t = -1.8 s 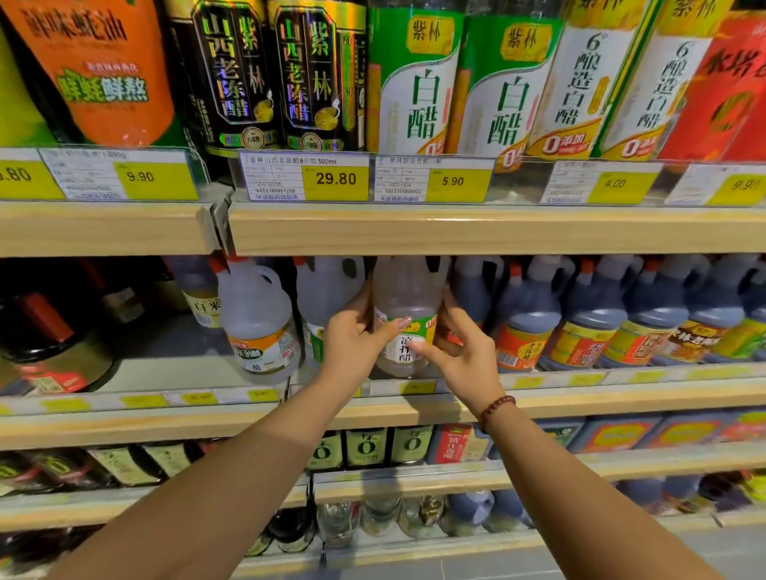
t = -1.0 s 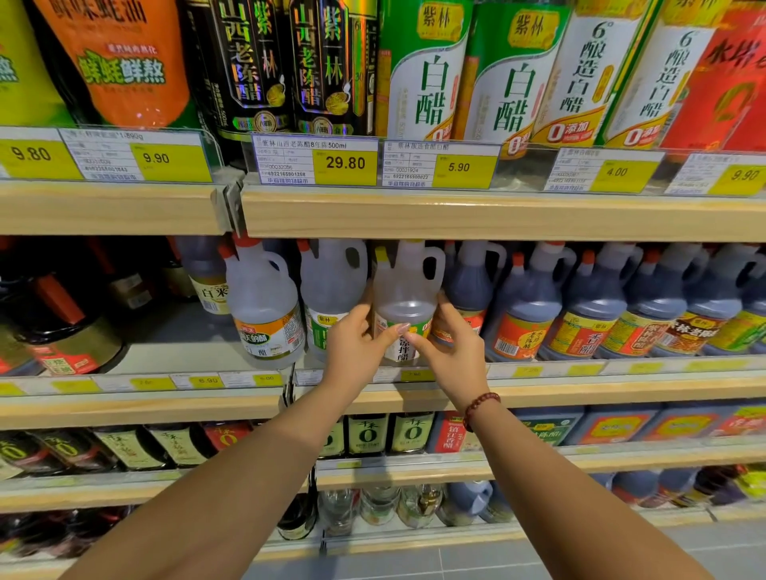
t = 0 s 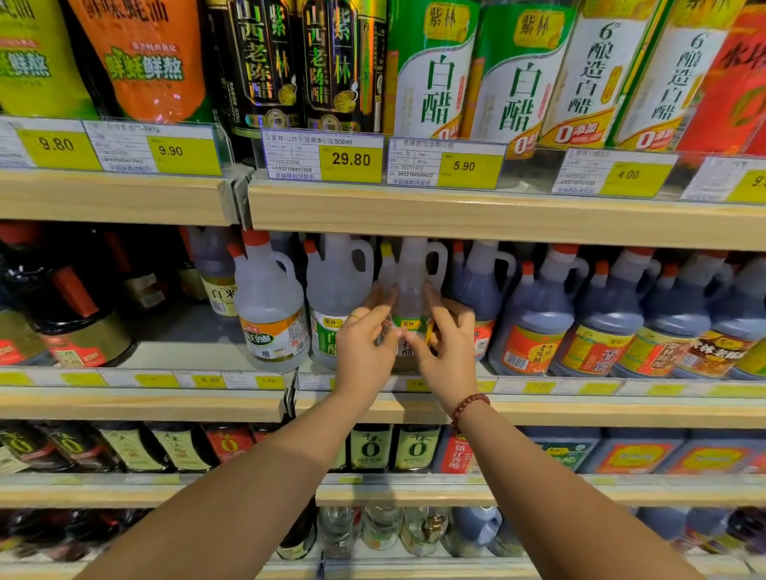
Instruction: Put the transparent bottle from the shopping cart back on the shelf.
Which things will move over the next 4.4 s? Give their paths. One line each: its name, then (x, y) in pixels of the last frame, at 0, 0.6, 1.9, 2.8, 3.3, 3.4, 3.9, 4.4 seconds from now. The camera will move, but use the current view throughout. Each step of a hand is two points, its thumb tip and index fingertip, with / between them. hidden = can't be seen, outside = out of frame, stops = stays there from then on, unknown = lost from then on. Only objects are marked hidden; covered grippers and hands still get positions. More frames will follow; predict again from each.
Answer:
left hand: (397, 329)/(394, 314) (304, 365)/(289, 327) unknown
right hand: (409, 328)/(423, 287) (322, 363)/(339, 330) outside outside outside outside outside outside

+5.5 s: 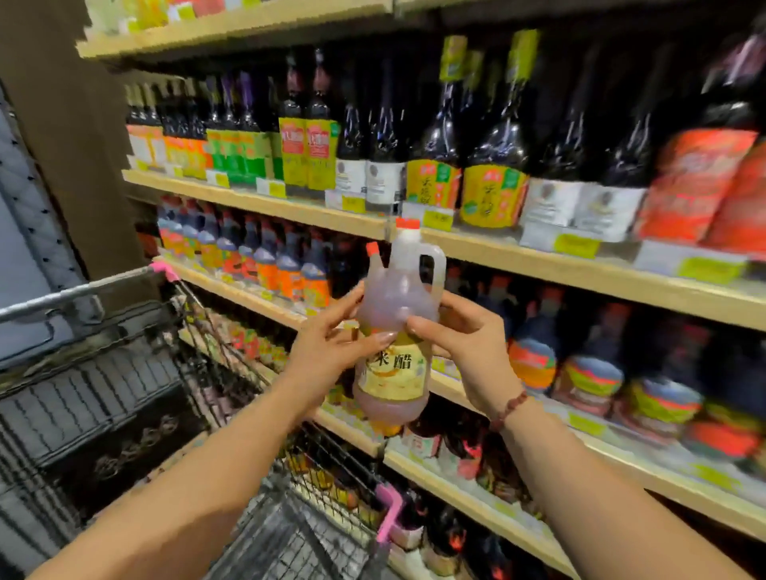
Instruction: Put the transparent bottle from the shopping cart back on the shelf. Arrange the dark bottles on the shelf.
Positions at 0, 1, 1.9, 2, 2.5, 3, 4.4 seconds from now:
clear rice vinegar jug with red cap and yellow label: (396, 329) outside outside outside outside outside outside
left hand: (388, 338)/(369, 278) outside outside outside outside outside outside

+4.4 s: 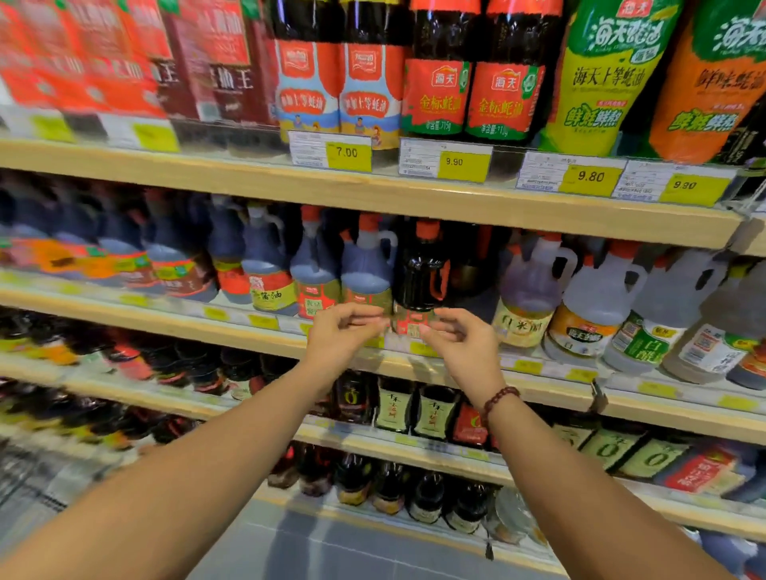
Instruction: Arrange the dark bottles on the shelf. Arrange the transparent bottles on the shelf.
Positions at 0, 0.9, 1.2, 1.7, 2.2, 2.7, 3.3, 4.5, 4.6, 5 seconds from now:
dark soy sauce jug with red cap and green-brown label: (126, 239) (126, 239) (126, 239) (126, 239) (126, 239) (119, 247) (103, 242) stops
left hand: (385, 326)/(381, 314) outside outside outside (62, 228)/(67, 223) (82, 209)/(97, 213) (85, 237)/(93, 237) (127, 262)/(126, 253) (144, 274)/(142, 263) (225, 317)/(234, 303)
right hand: (421, 327)/(431, 316) (76, 376)/(109, 357) (84, 322)/(110, 307) (74, 275)/(92, 264) (88, 249)/(132, 215) (100, 243)/(142, 224) (152, 241)/(174, 242) (156, 259)/(191, 250) (162, 265)/(197, 257) (254, 323)/(293, 322)

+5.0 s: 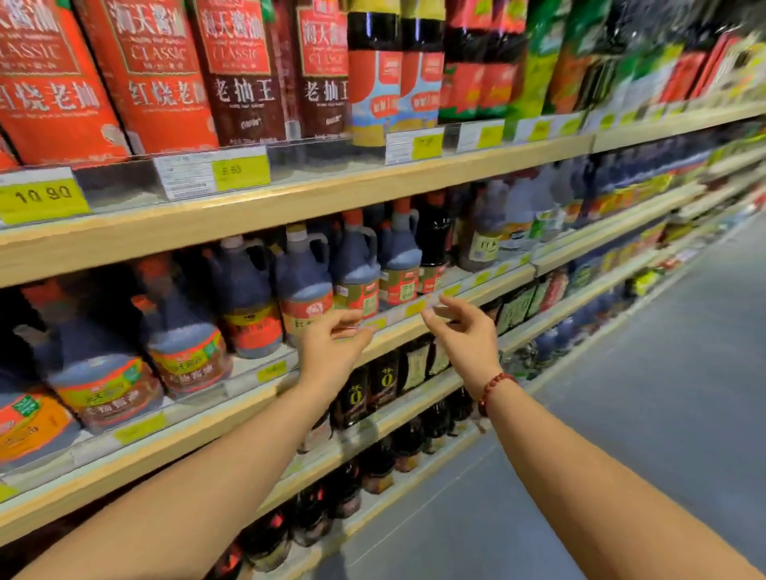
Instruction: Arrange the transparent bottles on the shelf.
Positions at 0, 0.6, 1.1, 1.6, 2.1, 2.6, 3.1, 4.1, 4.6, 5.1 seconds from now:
clear vinegar jug with red spout and green label: hidden (540, 206) (540, 206) (540, 206) (540, 206) (540, 206) (545, 207) (556, 203) (557, 196) (557, 196)
left hand: (373, 328)/(364, 315) (500, 286)/(495, 278) (502, 212)/(488, 212) (497, 208)/(477, 207) (498, 212)/(487, 213) (555, 191)/(544, 189) (557, 186)/(543, 174) (555, 184)/(543, 175) (576, 184)/(562, 173) (580, 185)/(568, 183)
right hand: (424, 309)/(436, 296) (562, 275)/(568, 270) (530, 231)/(535, 224) (505, 215)/(505, 217) (542, 202)/(536, 201) (563, 191)/(564, 185) (555, 192)/(556, 198) (575, 185)/(564, 181) (584, 181)/(574, 170) (583, 183)/(571, 174)

